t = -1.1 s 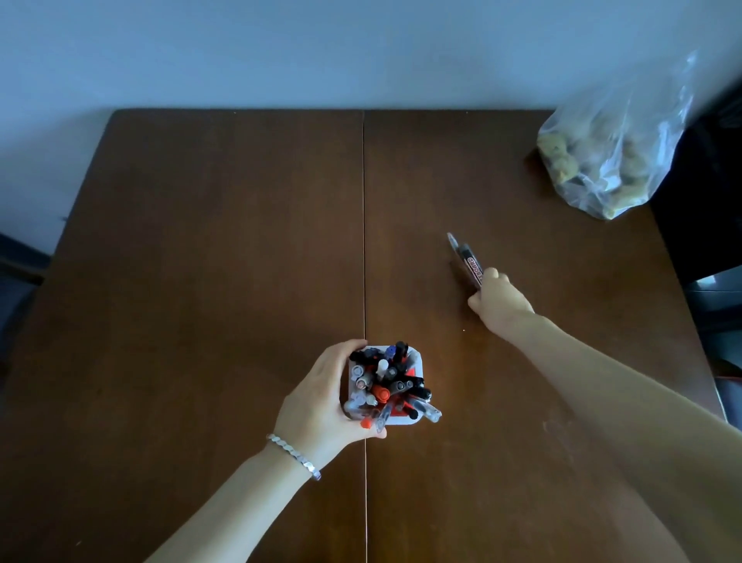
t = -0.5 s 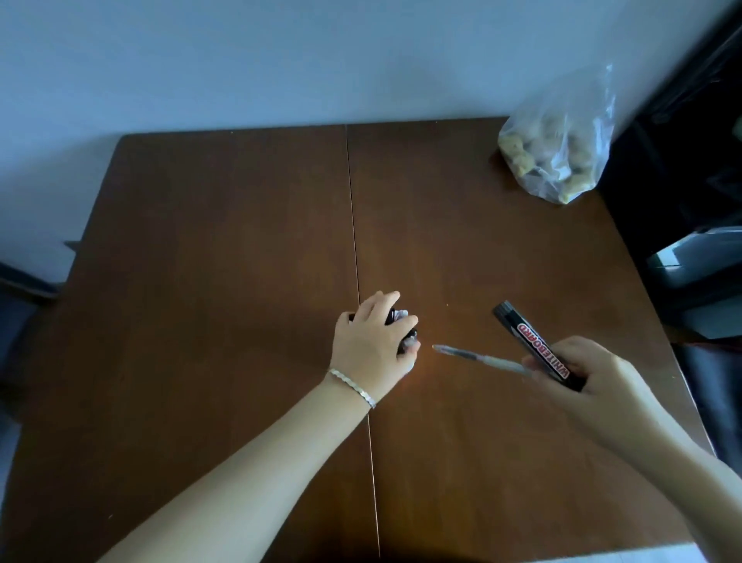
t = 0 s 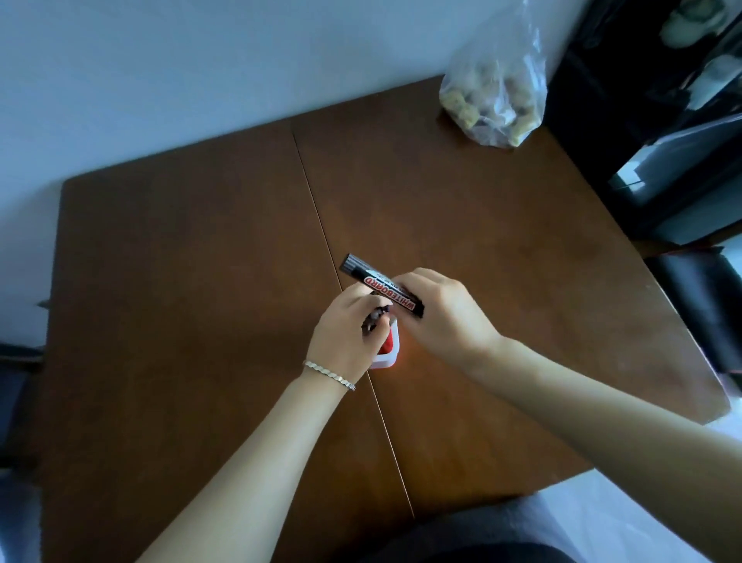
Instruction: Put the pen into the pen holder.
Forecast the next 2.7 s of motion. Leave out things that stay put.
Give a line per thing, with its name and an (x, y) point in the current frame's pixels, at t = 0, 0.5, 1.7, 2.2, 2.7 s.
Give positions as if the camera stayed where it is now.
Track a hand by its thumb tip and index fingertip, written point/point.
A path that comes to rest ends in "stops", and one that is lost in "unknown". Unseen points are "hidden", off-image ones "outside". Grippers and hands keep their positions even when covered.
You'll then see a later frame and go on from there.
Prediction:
white pen holder full of pens: (377, 340) (369, 335) (342, 334) (351, 325) (301, 313)
black whiteboard marker: (383, 286) (422, 304) hidden hidden hidden
left hand: (382, 311)/(381, 304) (374, 340)/(364, 298) (354, 346)/(330, 287) (360, 366)/(334, 278) (323, 338)/(278, 278)
right hand: (395, 303)/(387, 290) (417, 322)/(414, 305) (344, 295)/(342, 277) (353, 338)/(366, 288) (385, 308)/(380, 303)

